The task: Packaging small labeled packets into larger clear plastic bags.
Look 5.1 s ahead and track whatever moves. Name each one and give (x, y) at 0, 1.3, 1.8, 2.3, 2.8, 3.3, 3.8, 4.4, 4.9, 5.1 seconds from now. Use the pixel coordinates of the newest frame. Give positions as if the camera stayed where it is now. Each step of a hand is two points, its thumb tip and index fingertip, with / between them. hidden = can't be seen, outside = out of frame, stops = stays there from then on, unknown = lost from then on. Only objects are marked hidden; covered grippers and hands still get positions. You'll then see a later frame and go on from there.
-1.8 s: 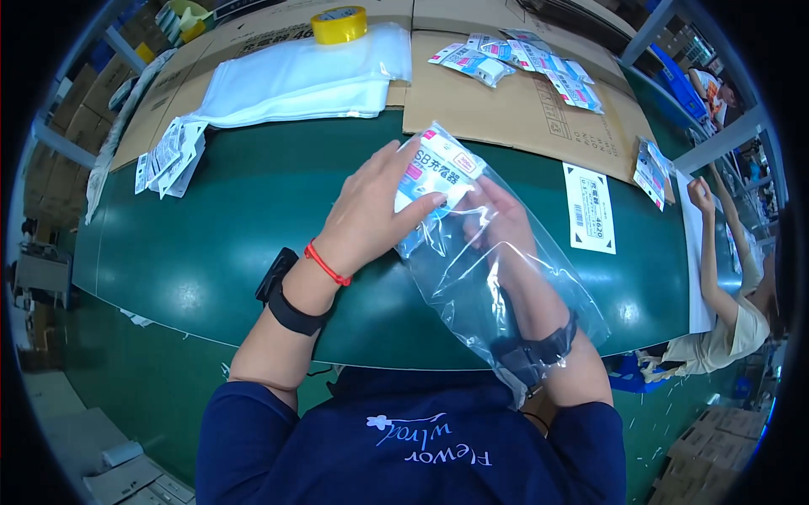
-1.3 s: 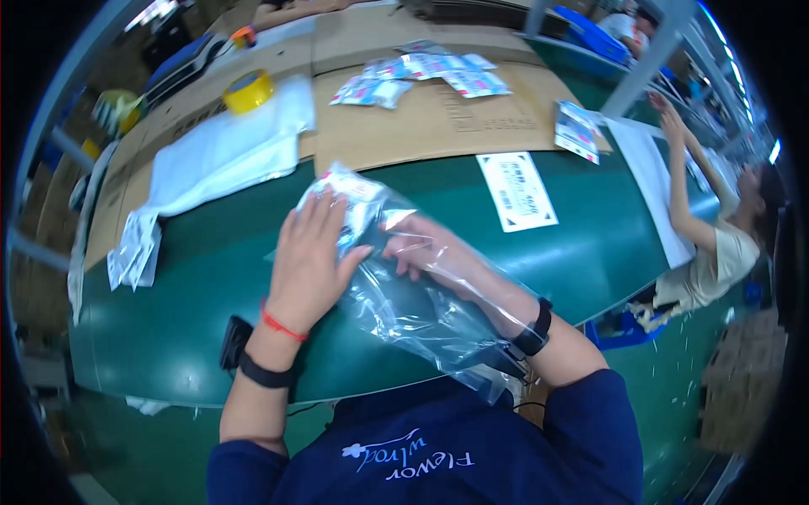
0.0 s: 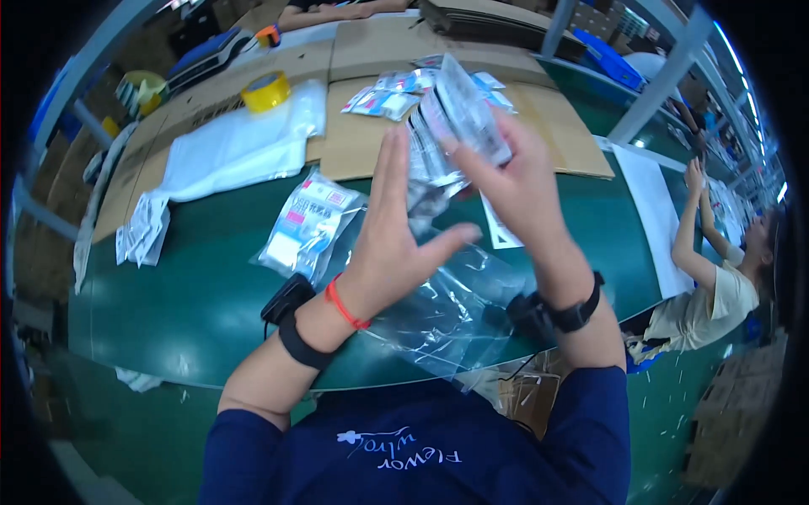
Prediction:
large clear plastic bag: (404, 290) (404, 290) (404, 290) (404, 290) (404, 290) (404, 290) (404, 290) (400, 275) stops
stack of USB charger packets: (453, 133) (398, 213) (353, 291) (331, 269) (331, 272) (326, 272) (356, 276) (559, 302) (520, 351) (503, 347)
USB charger packet: (380, 104) (380, 104) (380, 104) (380, 104) (383, 137) (356, 270) (356, 318) (557, 319) (524, 363) (508, 356)
left hand: (453, 216)/(415, 143) (380, 264)/(382, 226) (310, 259)/(353, 218) (313, 253)/(316, 208) (307, 252)/(315, 211) (297, 236)/(324, 198) (343, 280)/(341, 218) (457, 352)/(447, 341) (458, 351)/(451, 348) (459, 352)/(456, 348)
right hand: (457, 143)/(456, 115) (423, 222)/(419, 196) (400, 314)/(369, 301) (420, 112)/(379, 95) (402, 160)/(387, 134) (403, 326)/(364, 291) (401, 315)/(408, 248) (577, 297)/(571, 272) (528, 351)/(521, 321) (504, 339)/(499, 314)

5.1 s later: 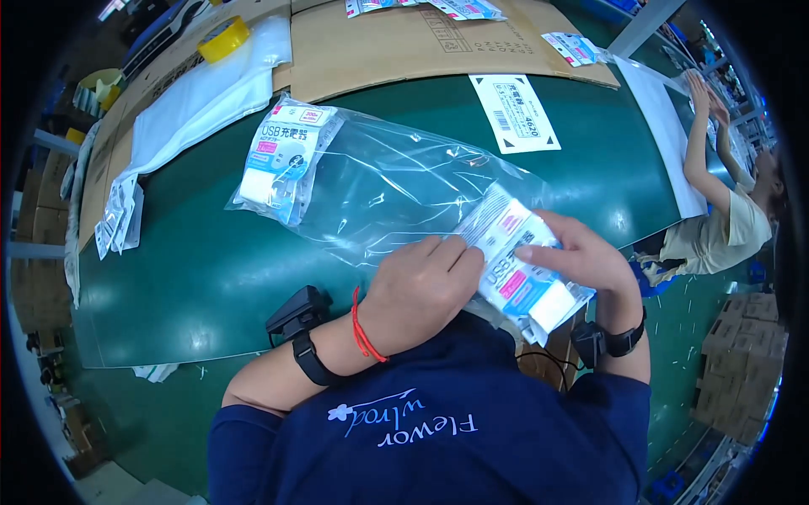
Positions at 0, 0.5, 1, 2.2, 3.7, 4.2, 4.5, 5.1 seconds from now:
large clear plastic bag: (392, 189) (381, 195) (385, 194) (401, 207) stops
stack of USB charger packets: (521, 263) (467, 239) (400, 207) (349, 177) (345, 184) stops
USB charger packet: (528, 271) (473, 243) (399, 211) (350, 178) (345, 184) stops
small bunch of USB charger packets: (574, 49) (574, 49) (574, 49) (574, 49) (281, 168) (326, 156) (332, 164) (447, 227)
USB charger packet: (468, 9) (468, 9) (468, 9) (468, 9) (467, 8) outside (241, 42) hidden
left hand: (473, 271)/(469, 266) (476, 337)/(475, 336) (503, 309)/(516, 324) (332, 212)/(355, 205) (219, 174)/(243, 138) (253, 157)/(291, 125) (247, 161)/(297, 125) (405, 224)/(410, 183)
right hand: (522, 252)/(512, 225) (473, 218)/(462, 200) (417, 183)/(414, 170) (544, 156)/(524, 154) (465, 34)/(469, 28) (448, 16)/outside (357, 116)/(319, 54) (453, 217)/(453, 136)

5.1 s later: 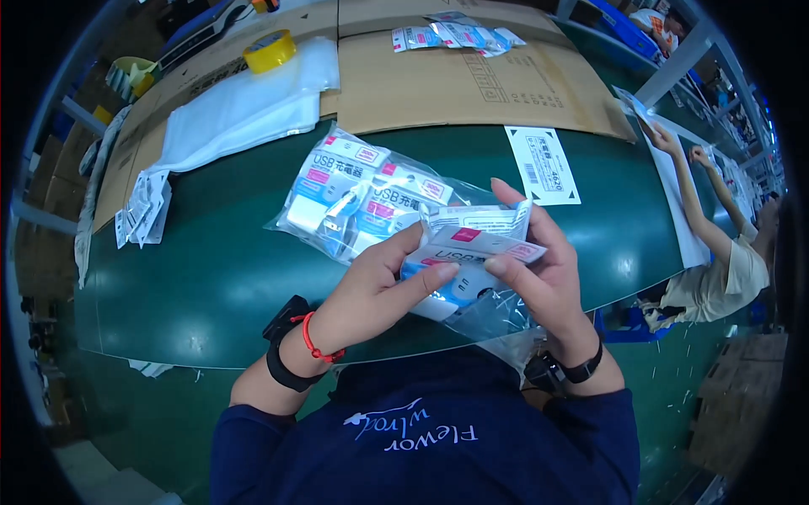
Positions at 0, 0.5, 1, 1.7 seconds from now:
large clear plastic bag: (411, 234) (411, 234) (411, 234) (435, 242)
small bunch of USB charger packets: (465, 268) (492, 242) (478, 260) (586, 287)
left hand: (448, 269)/(453, 231) (483, 271)/(473, 219) (472, 256)/(464, 218) (495, 310)/(489, 300)
right hand: (491, 267)/(498, 194) (526, 227)/(530, 172) (521, 243)/(523, 192) (613, 257)/(602, 233)

